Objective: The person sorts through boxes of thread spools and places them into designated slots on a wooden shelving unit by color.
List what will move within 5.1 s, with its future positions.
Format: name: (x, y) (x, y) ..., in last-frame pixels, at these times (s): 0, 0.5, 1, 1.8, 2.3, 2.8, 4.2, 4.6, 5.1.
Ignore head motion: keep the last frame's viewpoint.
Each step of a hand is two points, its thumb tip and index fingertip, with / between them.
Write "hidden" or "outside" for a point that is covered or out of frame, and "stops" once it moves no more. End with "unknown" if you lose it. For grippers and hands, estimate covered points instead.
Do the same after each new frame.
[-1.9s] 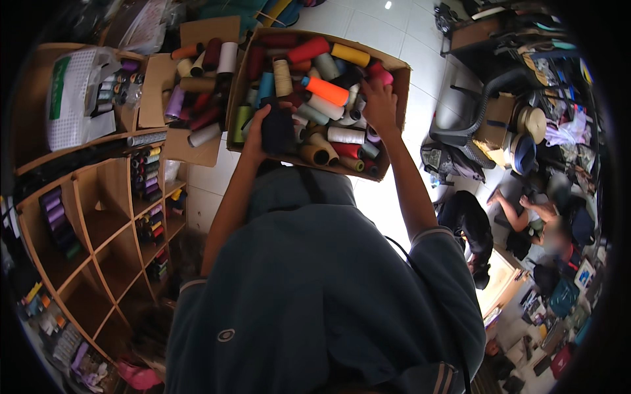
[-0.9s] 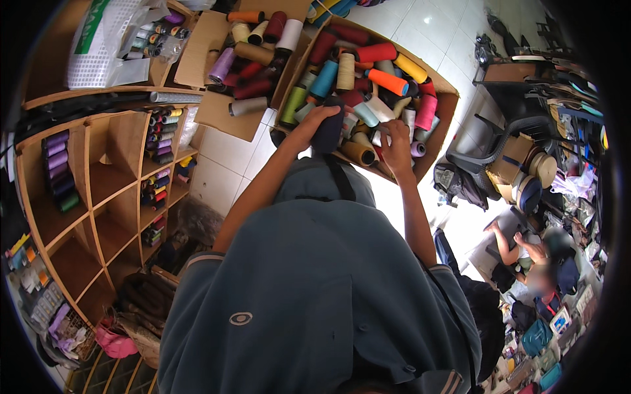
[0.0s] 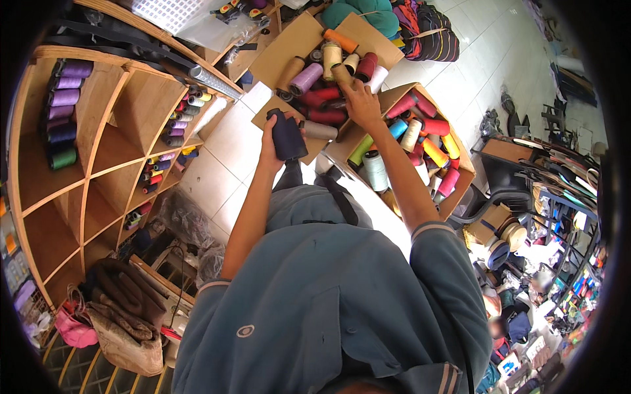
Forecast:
large navy thread spool: (283, 137) (287, 121) (299, 120) (330, 132) (355, 143) (375, 155) (379, 166) stops
slim navy thread spool: (297, 138) (301, 127) (314, 127) (343, 142) (366, 151) (385, 160) (387, 173) stops
tan thread spool: (343, 78) (324, 96) (328, 95) (328, 95) (328, 95) (328, 95) hidden hidden hidden
white thread spool: (421, 173) (421, 173) (421, 173) (421, 173) (425, 175) (436, 174) hidden hidden hidden
left hand: (272, 115)/(293, 114) (280, 99)/(302, 101) (299, 97)/(318, 103) (332, 107)/(349, 115) (361, 122)/(371, 127) (385, 132)/(391, 138) (388, 143)/(394, 149) stops
right hand: (349, 101)/(341, 85) (330, 114)/(330, 107) (357, 141)/(365, 127) (382, 160)/(379, 148) (393, 172)/(392, 165) (412, 189)/(414, 193) (437, 164)/(438, 150) (445, 174)/(445, 167) (458, 182)/(460, 179)

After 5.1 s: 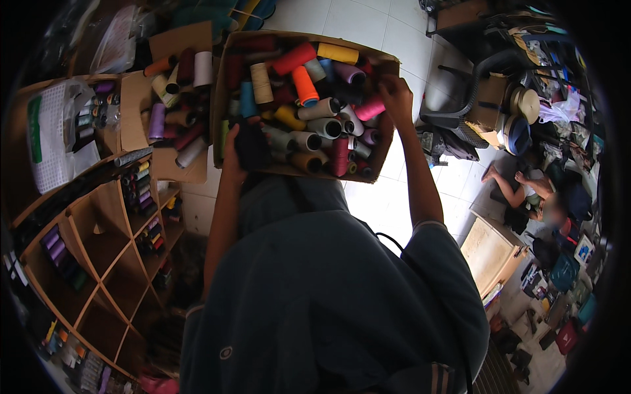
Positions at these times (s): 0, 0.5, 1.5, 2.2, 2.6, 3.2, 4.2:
large navy thread spool: (246, 147) (243, 145) (200, 184) (163, 232) (158, 268) (117, 282) (110, 284)
slim navy thread spool: (262, 145) (261, 144) (212, 179) (163, 231) (153, 264) (108, 274) (102, 277)
black thread spool: hidden hidden (352, 87) (226, 138) (157, 222) (100, 255) (88, 276)
left hand: (235, 124)/(257, 118) (229, 124)/(257, 117) (180, 173)/(202, 154) (146, 231)/(153, 211) (147, 271)/(141, 253) (114, 294)/(103, 275) (107, 292)/(98, 275)
right hand: (385, 85)/(387, 80) (382, 100)/(385, 94) (350, 95)/(361, 79) (207, 111)/(206, 117) (143, 231)/(141, 212) (95, 266)/(95, 260) (90, 279)/(82, 275)

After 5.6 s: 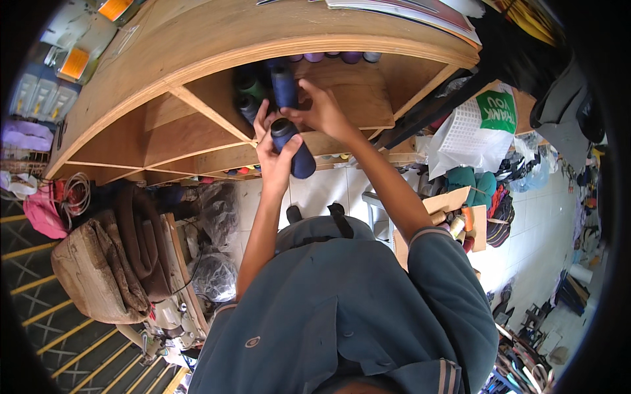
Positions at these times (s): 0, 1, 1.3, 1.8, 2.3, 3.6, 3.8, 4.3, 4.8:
large navy thread spool: (294, 150) (318, 109) (311, 94) (322, 106) (312, 99) (306, 84) stops
slim navy thread spool: (284, 87) (289, 83) (276, 70) (275, 69) (278, 67) hidden hidden (274, 59) (274, 59)
left hand: (301, 133)/(294, 118) (327, 96)/(308, 80) (319, 74)/(289, 63) (302, 71)/(288, 63) (311, 78)/(291, 67) (263, 65)/(266, 37) (264, 62)/(269, 35) (254, 39)/(257, 20) (253, 37)/(251, 21)
right hand: (289, 110)/(296, 91) (313, 75)/(332, 42) (320, 81)/(337, 56) (317, 109)/(323, 91) (309, 116)/(315, 93) (315, 102)/(317, 89) (313, 104)/(316, 92) (312, 107)/(315, 89) (306, 105)/(313, 91)

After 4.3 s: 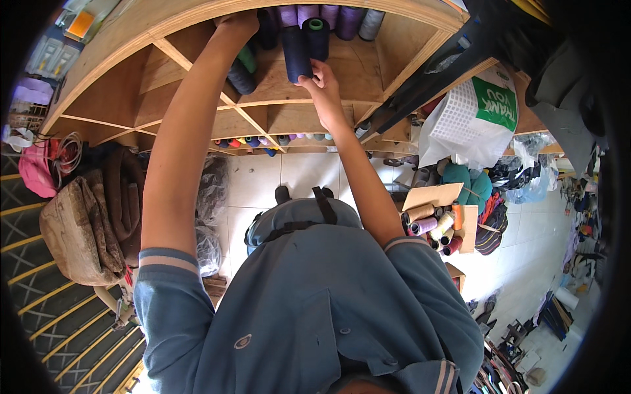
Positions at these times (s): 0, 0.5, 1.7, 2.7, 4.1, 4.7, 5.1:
large navy thread spool: (297, 55) (298, 54) (305, 38) (280, 32) hidden hidden hidden
slim navy thread spool: (266, 32) (266, 32) (283, 34) (255, 34) hidden hidden hidden
navy spool with green core: (317, 39) (317, 39) (305, 23) (302, 30) hidden hidden hidden
left hand: (254, 12)/outside (252, 10)/outside (280, 29)/outside (237, 20)/outside (395, 298)/(393, 295) (398, 276)/(418, 274) (407, 284)/(420, 280)
right hand: (300, 76)/(306, 61) (294, 75)/(303, 62) (297, 51)/(319, 35) (294, 49)/(316, 32) (386, 293)/(402, 295) (405, 329)/(412, 331) (411, 333)/(414, 333)

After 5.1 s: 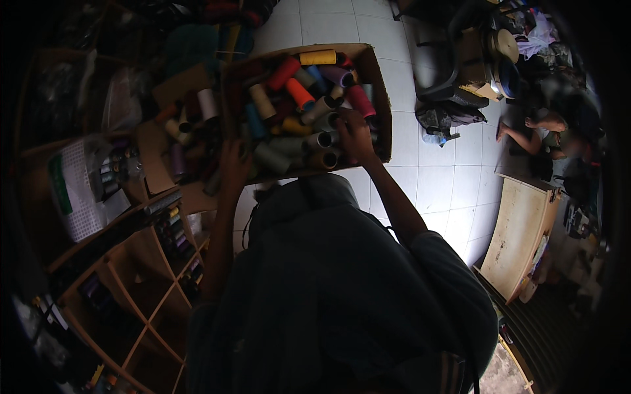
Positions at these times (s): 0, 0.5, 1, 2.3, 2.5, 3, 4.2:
lime green thread spool: (239, 160) (240, 155) hidden (254, 181) (255, 181) (252, 163) (251, 199)
dark green thread spool: hidden hidden hidden hidden hidden (256, 130) (281, 168)
left hand: (251, 155)/(242, 139) (253, 156)/(241, 145) (273, 143)/(270, 122) (249, 155)/(243, 148) (248, 154)/(242, 147) (254, 132)/(249, 132) (281, 177)/(269, 150)
right hand: (337, 122)/(340, 114) (358, 96)/(363, 89) (356, 112)/(366, 99) (253, 146)/(262, 138) (253, 140)/(261, 133) (262, 142)/(265, 130) (257, 146)/(257, 149)

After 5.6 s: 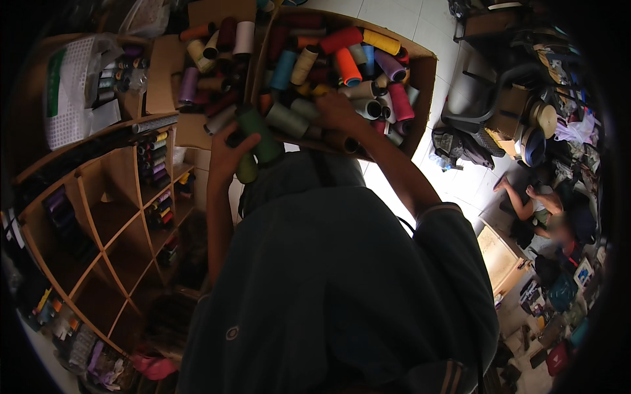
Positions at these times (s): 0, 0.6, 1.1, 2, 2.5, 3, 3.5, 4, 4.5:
lime green thread spool: (246, 165) (257, 138) (280, 113) (273, 126) (267, 132) (261, 134) (264, 134) stops
dark green thread spool: (258, 134) (266, 107) (288, 84) (284, 97) (276, 101) (267, 102) (269, 104) stops
large grey-green thread spool: (287, 120) (310, 105) (392, 83) (384, 71) (390, 80) stops
off-white thread spool: hidden hidden (331, 101) (331, 101) (314, 97) (369, 58) (371, 65) stops
left hand: (259, 136)/(252, 124) (258, 102)/(259, 97) (278, 74)/(284, 77) (278, 90)/(279, 89) (267, 94)/(268, 91) (257, 97)/(263, 93) (258, 97)/(264, 93) stops
right hand: (320, 116)/(324, 106) (320, 117)/(326, 95) (413, 69)/(385, 64) (373, 61)/(387, 55) (311, 113)/(322, 97) (370, 63)/(385, 58) (303, 111)/(314, 113) (302, 120)/(310, 115) (317, 116)/(327, 104)

